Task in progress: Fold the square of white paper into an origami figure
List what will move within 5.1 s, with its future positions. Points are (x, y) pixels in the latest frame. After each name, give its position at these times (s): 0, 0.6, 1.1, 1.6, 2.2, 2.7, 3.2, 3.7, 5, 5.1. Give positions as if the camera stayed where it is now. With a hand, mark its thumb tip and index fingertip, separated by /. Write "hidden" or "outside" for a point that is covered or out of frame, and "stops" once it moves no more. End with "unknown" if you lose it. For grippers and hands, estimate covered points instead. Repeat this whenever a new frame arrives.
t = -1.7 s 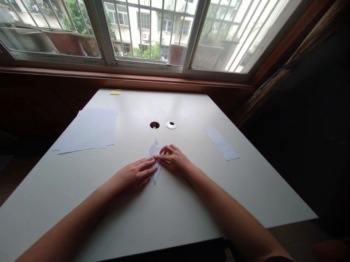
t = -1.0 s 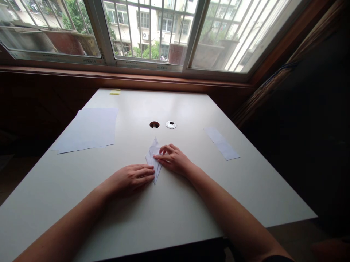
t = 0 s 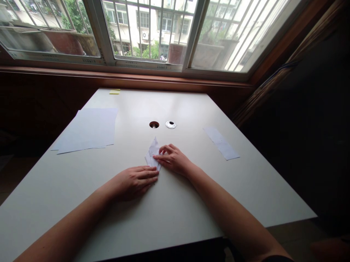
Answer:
left hand: (148, 186)/(161, 181) (148, 186)/(161, 181) (148, 186)/(161, 181) (146, 185)/(157, 181) (145, 175)/(155, 166) (147, 176)/(156, 167) (146, 175)/(155, 167) (146, 175)/(155, 167) (141, 171)/(149, 168) (141, 171)/(149, 168)
right hand: (159, 161)/(154, 158) (155, 161)/(151, 155) (152, 155)/(149, 150) (160, 147)/(155, 141) (158, 149)/(156, 145) (158, 151)/(156, 144) (156, 154)/(154, 147) (155, 155)/(152, 150) (155, 153)/(156, 148) (155, 152)/(157, 148)

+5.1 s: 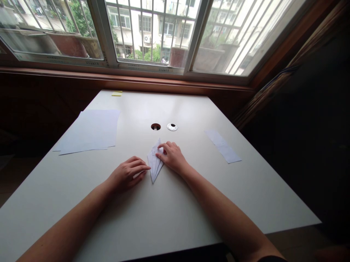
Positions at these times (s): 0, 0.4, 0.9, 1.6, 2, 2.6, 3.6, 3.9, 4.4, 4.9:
left hand: (143, 173)/(151, 170) (147, 179)/(156, 176) (147, 182)/(154, 182) (143, 185)/(153, 186) (146, 183)/(158, 181) (145, 182)/(156, 183) (148, 185)/(158, 184) (147, 185)/(158, 183) (144, 181)/(152, 183) (145, 181)/(155, 181)
right hand: (157, 154)/(159, 150) (157, 154)/(159, 150) (157, 154)/(159, 150) (157, 154)/(160, 150) (158, 154)/(160, 150) (156, 156)/(159, 145) (149, 148)/(156, 133) (150, 145)/(157, 132) (160, 141)/(159, 137) (163, 157)/(159, 154)

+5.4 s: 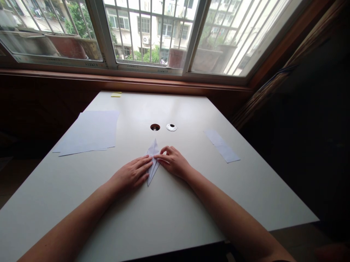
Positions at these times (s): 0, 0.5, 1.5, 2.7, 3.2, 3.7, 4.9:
left hand: (147, 175)/(155, 164) (147, 175)/(156, 166) (145, 170)/(151, 165) (144, 170)/(150, 167) (145, 171)/(152, 165) (143, 163)/(144, 161) (147, 170)/(148, 161)
right hand: (160, 161)/(154, 157) (160, 161)/(154, 157) (159, 165)/(154, 158) (161, 162)/(156, 160) (160, 161)/(158, 159) (162, 159)/(159, 152) (158, 168)/(152, 169)

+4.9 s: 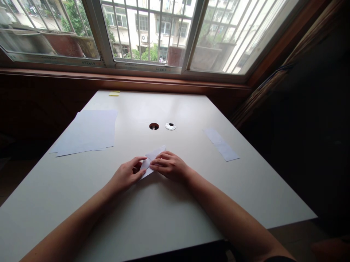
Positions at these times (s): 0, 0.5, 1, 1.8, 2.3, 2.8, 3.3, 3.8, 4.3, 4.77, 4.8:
left hand: (145, 170)/(147, 160) (144, 171)/(147, 172) (145, 177)/(145, 177) (143, 168)/(143, 170) (142, 167)/(142, 170) (144, 168)/(144, 170) (145, 169)/(144, 171) (145, 167)/(144, 169) (143, 167)/(147, 166) (141, 176)/(152, 173) (142, 176)/(152, 174)
right hand: (156, 168)/(151, 168) (156, 171)/(151, 169) (156, 172)/(152, 171) (157, 167)/(157, 167) (159, 165)/(157, 165) (157, 163)/(158, 164) (156, 163)/(158, 163) (155, 162)/(157, 163) (154, 163)/(157, 163) (159, 168)/(159, 167) (159, 169)/(158, 167)

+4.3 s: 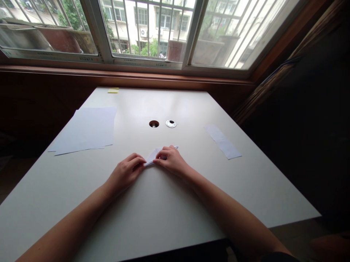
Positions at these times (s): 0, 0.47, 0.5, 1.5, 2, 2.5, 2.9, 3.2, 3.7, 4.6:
folded white origami paper: (154, 156) (156, 159) (156, 159) (157, 161) (157, 162) (157, 162) (157, 163) (158, 163) (158, 162) (160, 161)
left hand: (143, 165)/(146, 165) (141, 175)/(152, 172) (141, 175)/(152, 173) (144, 182)/(156, 181) (145, 182)/(158, 180) (145, 183)/(156, 182) (145, 183)/(157, 182) (146, 183)/(157, 182) (144, 180)/(157, 181) (148, 183)/(161, 178)
right hand: (154, 161)/(157, 161) (159, 167)/(159, 165) (159, 167)/(158, 166) (159, 170)/(161, 168) (158, 170)/(161, 168) (158, 168)/(161, 167) (158, 169)/(161, 168) (158, 168)/(161, 166) (162, 163)/(165, 162) (165, 159)/(167, 159)

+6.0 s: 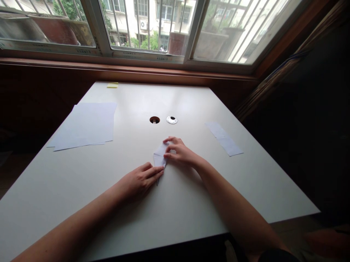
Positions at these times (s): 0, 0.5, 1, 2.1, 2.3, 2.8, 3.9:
left hand: (153, 180)/(165, 173) (154, 180)/(164, 172) (155, 180)/(164, 173) (159, 185)/(165, 173) (161, 185)/(166, 173) (162, 183)/(167, 172) (159, 182)/(168, 170)
right hand: (165, 156)/(167, 156) (165, 154)/(167, 155) (165, 156)/(169, 156) (164, 150)/(163, 148) (162, 154)/(163, 153) (164, 153)/(165, 153) (162, 156)/(162, 156)

